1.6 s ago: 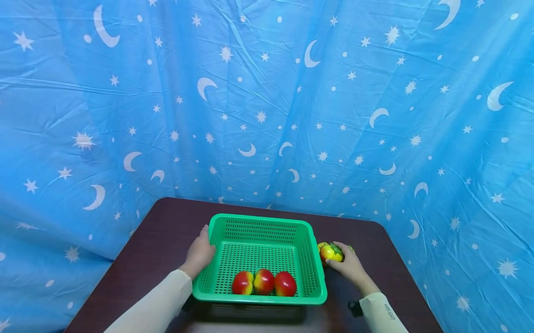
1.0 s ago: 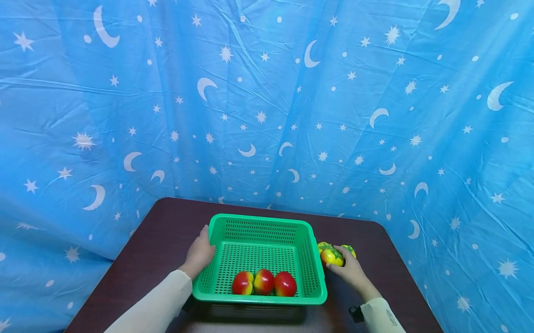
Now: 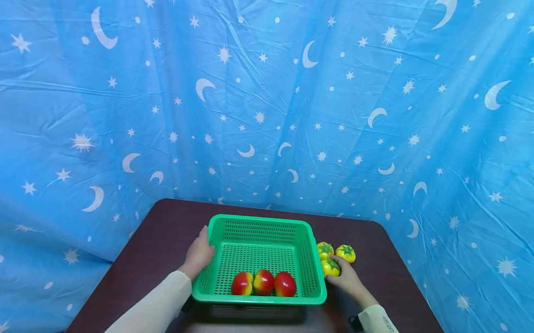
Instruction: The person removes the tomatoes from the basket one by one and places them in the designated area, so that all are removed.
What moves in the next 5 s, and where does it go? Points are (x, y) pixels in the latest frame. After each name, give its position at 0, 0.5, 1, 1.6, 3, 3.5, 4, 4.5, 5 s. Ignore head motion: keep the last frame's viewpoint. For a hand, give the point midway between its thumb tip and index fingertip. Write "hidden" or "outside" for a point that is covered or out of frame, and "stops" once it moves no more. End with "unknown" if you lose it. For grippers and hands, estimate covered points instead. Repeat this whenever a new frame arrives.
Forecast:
right hand: (321, 266) (317, 271) (317, 272) (318, 271) (324, 241) (309, 231) (294, 226) (284, 226) (275, 230)

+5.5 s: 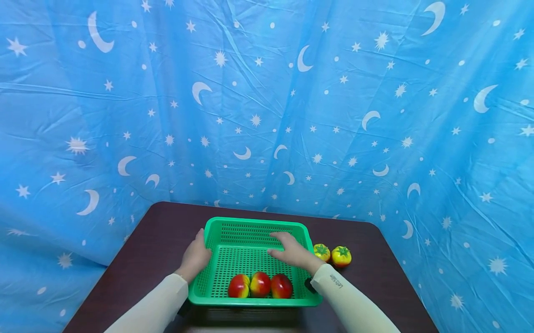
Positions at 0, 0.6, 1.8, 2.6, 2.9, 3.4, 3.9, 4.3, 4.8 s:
red and yellow tomato: (260, 285) (260, 285) (257, 287) (258, 287) (259, 285) (260, 283) (261, 277) (263, 271) (273, 254)
right hand: (263, 243) (252, 259) (248, 282) (248, 286) (248, 284) (250, 284) (251, 278) (254, 271) (265, 255)

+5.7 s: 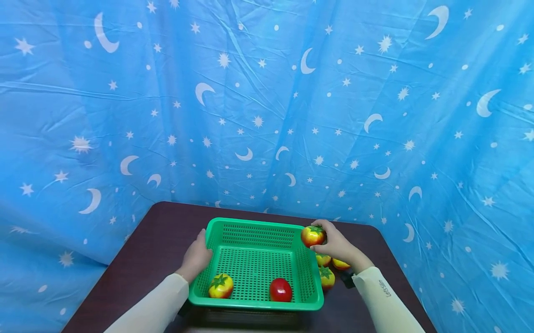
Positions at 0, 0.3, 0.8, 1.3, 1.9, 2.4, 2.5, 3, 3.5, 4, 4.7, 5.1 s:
red and yellow tomato: (313, 237) (321, 239) (338, 242) (350, 251) (351, 260) (348, 264) (347, 265) (348, 268) (346, 270) (344, 272) stops
right hand: (305, 238) (313, 239) (330, 243) (343, 251) (344, 261) (342, 266) (342, 267) (342, 271) (340, 271) (338, 273) stops

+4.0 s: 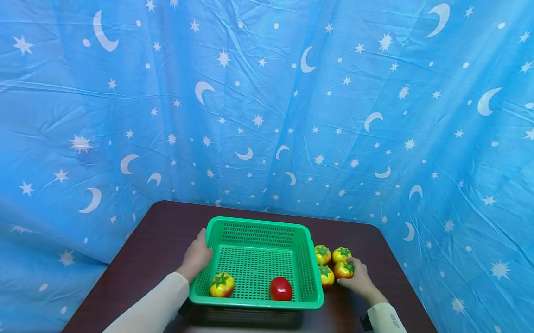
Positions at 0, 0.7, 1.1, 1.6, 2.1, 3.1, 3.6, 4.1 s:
right hand: (338, 272) (337, 275) (336, 274) (336, 275) (335, 275) (338, 256) (328, 240) (312, 236)

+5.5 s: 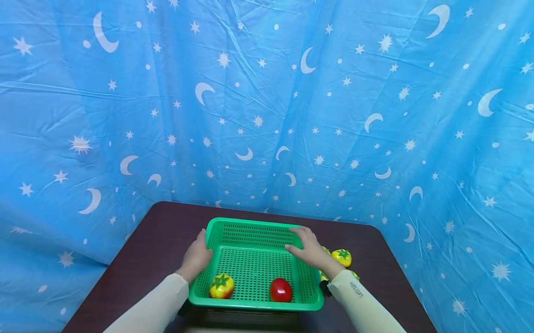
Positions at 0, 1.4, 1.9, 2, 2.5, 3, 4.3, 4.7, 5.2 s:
red and yellow tomato: (280, 290) (280, 290) (280, 290) (280, 290) (280, 290) (281, 289) (275, 272) (276, 267) (284, 254)
right hand: (282, 239) (260, 266) (259, 275) (260, 278) (264, 288) (265, 287) (266, 277) (268, 268) (277, 257)

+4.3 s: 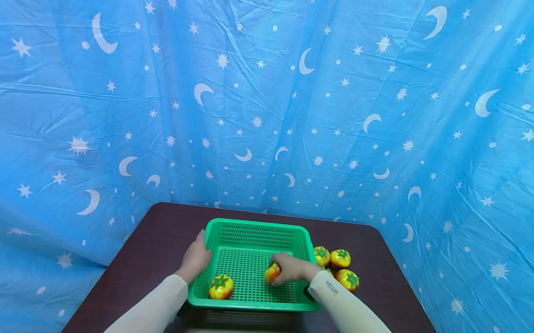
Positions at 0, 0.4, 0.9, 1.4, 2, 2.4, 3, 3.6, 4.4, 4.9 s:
red and yellow tomato: (275, 273) (276, 268) (283, 254) (300, 246) (318, 245) (328, 251) (337, 263) (339, 274) (337, 289) (334, 295)
right hand: (265, 278) (267, 268) (276, 257) (292, 248) (310, 248) (320, 252) (328, 264) (330, 275) (327, 291) (325, 298)

